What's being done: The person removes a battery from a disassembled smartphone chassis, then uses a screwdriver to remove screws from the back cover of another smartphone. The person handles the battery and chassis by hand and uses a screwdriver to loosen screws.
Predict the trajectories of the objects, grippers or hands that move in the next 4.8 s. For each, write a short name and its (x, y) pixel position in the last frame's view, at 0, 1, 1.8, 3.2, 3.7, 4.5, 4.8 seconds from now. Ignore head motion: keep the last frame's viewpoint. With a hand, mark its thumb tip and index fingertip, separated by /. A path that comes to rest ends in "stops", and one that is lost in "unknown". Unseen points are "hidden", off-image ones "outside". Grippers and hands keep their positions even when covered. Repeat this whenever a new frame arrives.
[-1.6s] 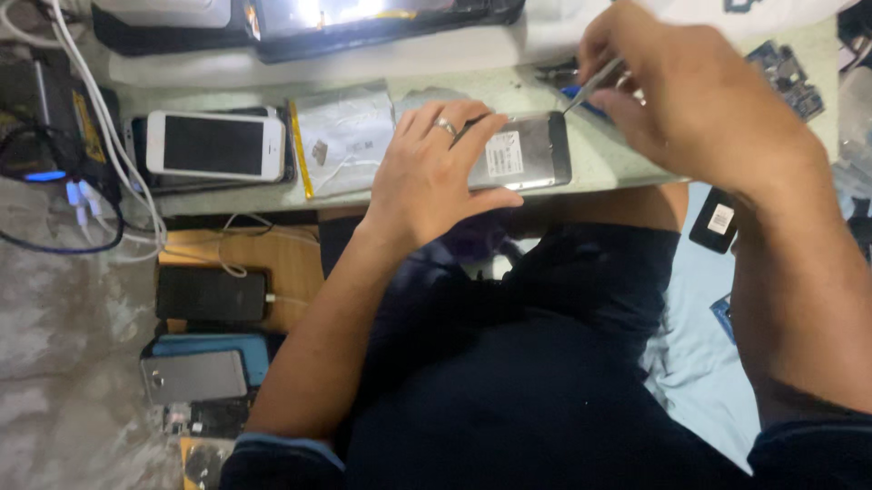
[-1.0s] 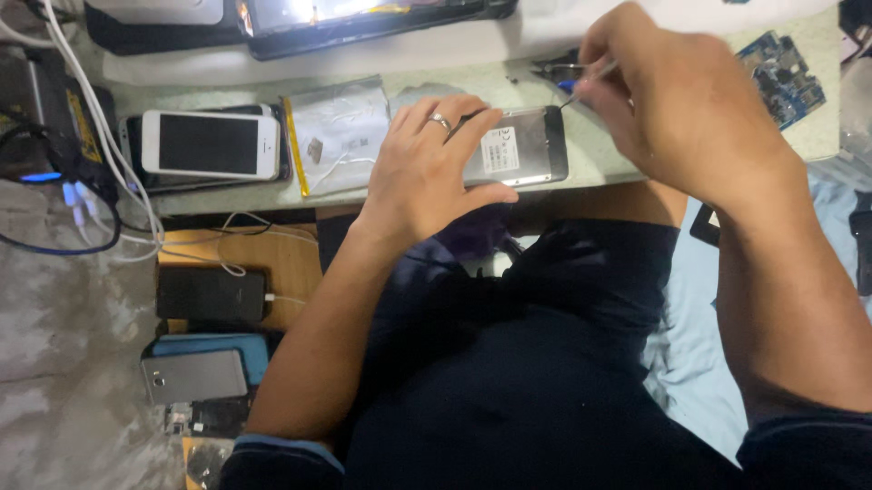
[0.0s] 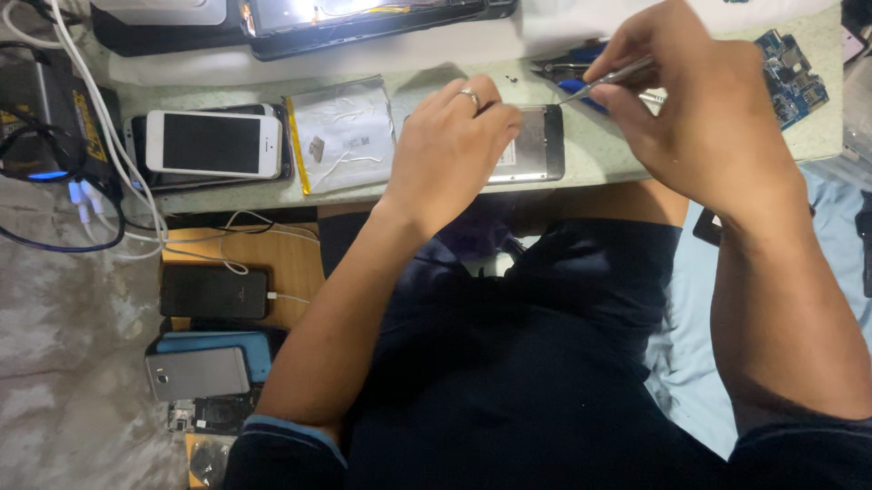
silver precision screwdriver: (609, 78) (603, 117) (588, 110) (571, 101) (566, 94) (561, 104) (561, 110)
left hand: (517, 133)/(513, 121) (501, 66)/(496, 62) (509, 225)/(506, 188) (509, 229)/(503, 216) stops
right hand: (597, 87)/(621, 54) (578, 125)/(613, 102) (567, 122)/(587, 89) (537, 122)/(571, 72) (538, 117)/(571, 61) (546, 118)/(562, 79) (553, 128)/(557, 85)

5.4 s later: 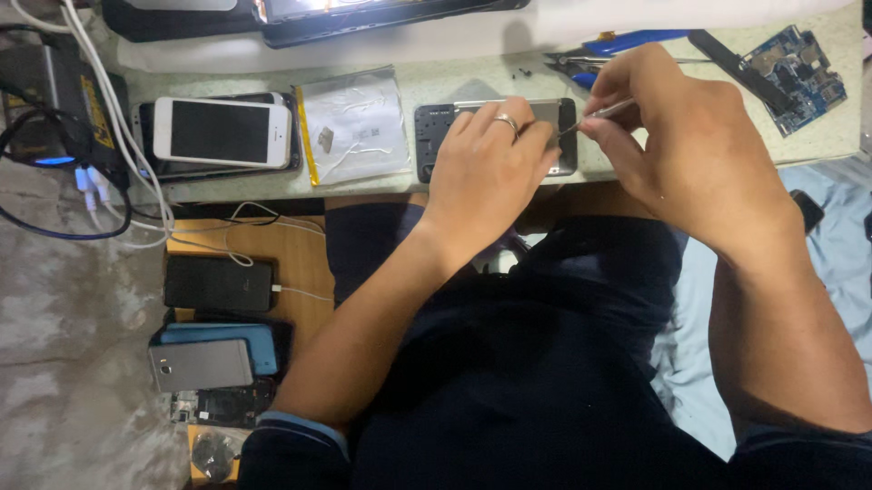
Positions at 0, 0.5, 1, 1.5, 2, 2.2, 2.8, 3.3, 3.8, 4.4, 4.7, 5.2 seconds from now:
silver precision screwdriver: (606, 112) (634, 105) (648, 139) (628, 162) (599, 141) (606, 146) (600, 154) (602, 149) (606, 146) (609, 153) (630, 146) (628, 149)
left hand: (554, 153)/(547, 134) (523, 101)/(521, 104) (526, 63)/(523, 56) (520, 187)/(518, 106) (517, 186)/(516, 97) (519, 189)/(514, 92) (521, 183)/(510, 92) (518, 189)/(510, 91) (519, 186)/(517, 126) (550, 178)/(546, 159) (533, 133)/(532, 135) (528, 62)/(516, 57)
right hand: (584, 121)/(607, 85) (620, 106)/(663, 86) (629, 144)/(667, 120) (603, 163)/(640, 146) (580, 154)/(608, 128) (581, 164)/(614, 114) (592, 174)/(601, 135) (578, 172)/(606, 122) (584, 157)/(608, 121) (595, 167)/(620, 127) (610, 147)/(652, 117) (607, 156)/(644, 128)

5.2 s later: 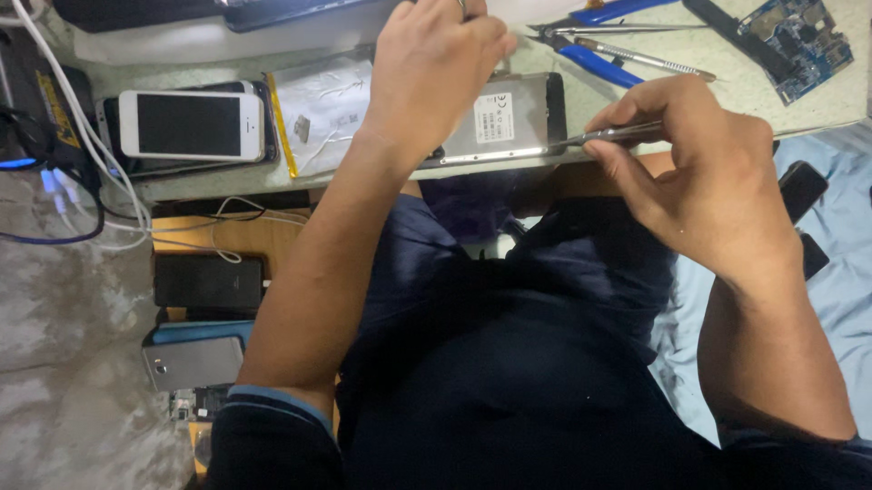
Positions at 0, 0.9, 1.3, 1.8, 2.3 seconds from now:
silver precision screwdriver: (613, 133) (558, 148) (550, 134) (539, 134) (547, 126)
left hand: (510, 45)/(497, 40) (472, 173)/(462, 73) (471, 173)/(457, 68) (469, 174)/(456, 66) (464, 173)/(460, 60)
right hand: (592, 142)/(628, 111) (550, 163)/(560, 131) (522, 151)/(555, 115) (532, 154)/(534, 111) (528, 148)/(550, 106)

